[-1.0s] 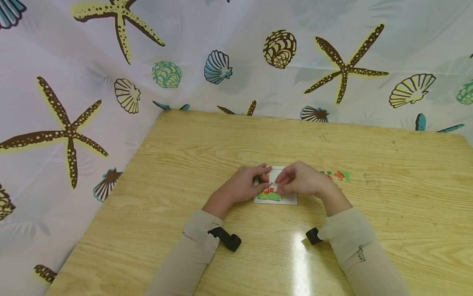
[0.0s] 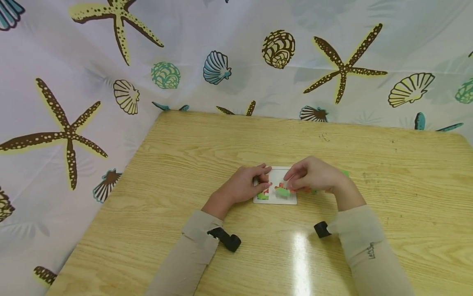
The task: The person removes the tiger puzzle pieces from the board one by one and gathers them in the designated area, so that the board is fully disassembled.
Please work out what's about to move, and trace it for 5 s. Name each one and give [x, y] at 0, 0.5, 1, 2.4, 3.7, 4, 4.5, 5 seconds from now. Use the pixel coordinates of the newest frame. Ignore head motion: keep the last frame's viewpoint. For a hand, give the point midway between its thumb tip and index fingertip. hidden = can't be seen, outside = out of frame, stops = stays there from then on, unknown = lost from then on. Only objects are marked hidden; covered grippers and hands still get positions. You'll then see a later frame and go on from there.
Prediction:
orange puzzle piece with green edge: [282, 191] [290, 190] [297, 189] [318, 182] [335, 182] [342, 182] [348, 186] [353, 188]
right hand: [269, 180] [275, 180] [280, 177] [298, 172] [313, 172] [319, 172] [324, 176] [329, 178]

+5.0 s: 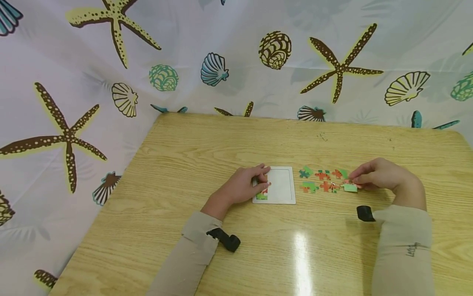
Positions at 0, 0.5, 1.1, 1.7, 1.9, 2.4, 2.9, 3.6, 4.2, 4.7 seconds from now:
right hand: [327, 177] [326, 178] [322, 175] [298, 168] [291, 168] [278, 166] [265, 168] [254, 167] [250, 166] [251, 163]

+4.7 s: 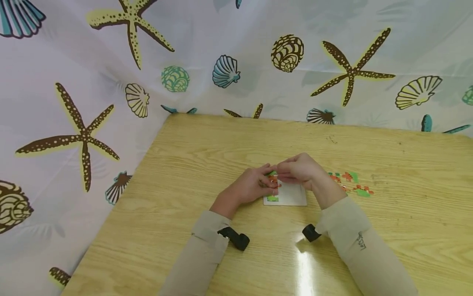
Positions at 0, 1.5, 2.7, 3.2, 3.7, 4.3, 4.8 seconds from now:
green and orange corner puzzle piece: [273, 174] [276, 173] [283, 179] [289, 180] [295, 183] [300, 186] [306, 190]
right hand: [261, 165] [262, 165] [271, 170] [276, 173] [281, 175] [287, 179] [293, 181]

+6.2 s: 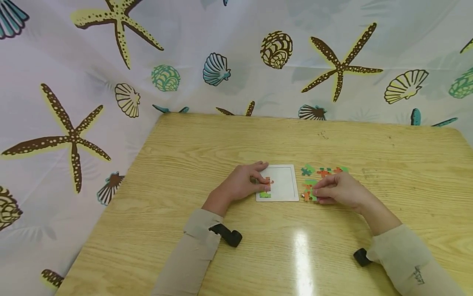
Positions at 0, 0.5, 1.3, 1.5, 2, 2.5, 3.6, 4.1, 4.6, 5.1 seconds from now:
right hand: [293, 187] [292, 190] [293, 192] [292, 191] [282, 189] [267, 183] [257, 178] [254, 177] stops

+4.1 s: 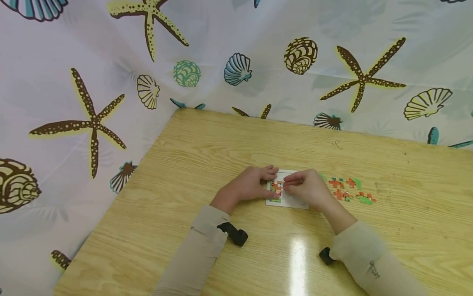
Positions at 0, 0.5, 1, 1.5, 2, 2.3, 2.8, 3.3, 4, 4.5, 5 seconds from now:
orange and white puzzle piece: [277, 187] [277, 187] [277, 185] [281, 185] [286, 187] [289, 189] [295, 192] [300, 193] [308, 195] [314, 198] [322, 200]
right hand: [267, 181] [265, 179] [265, 177] [269, 178] [273, 180] [276, 182] [281, 185] [285, 186] [293, 187] [298, 189] [305, 192]

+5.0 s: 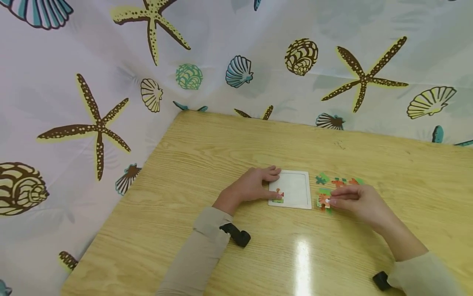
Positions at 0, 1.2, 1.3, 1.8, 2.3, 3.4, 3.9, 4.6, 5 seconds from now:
orange and white puzzle piece: [324, 201] [338, 207] [340, 207] [345, 211] [344, 211] [344, 213] [344, 213] hidden hidden
right hand: [308, 193] [320, 196] [321, 197] [326, 202] [325, 204] [323, 201] [314, 198] [299, 195] [300, 191]

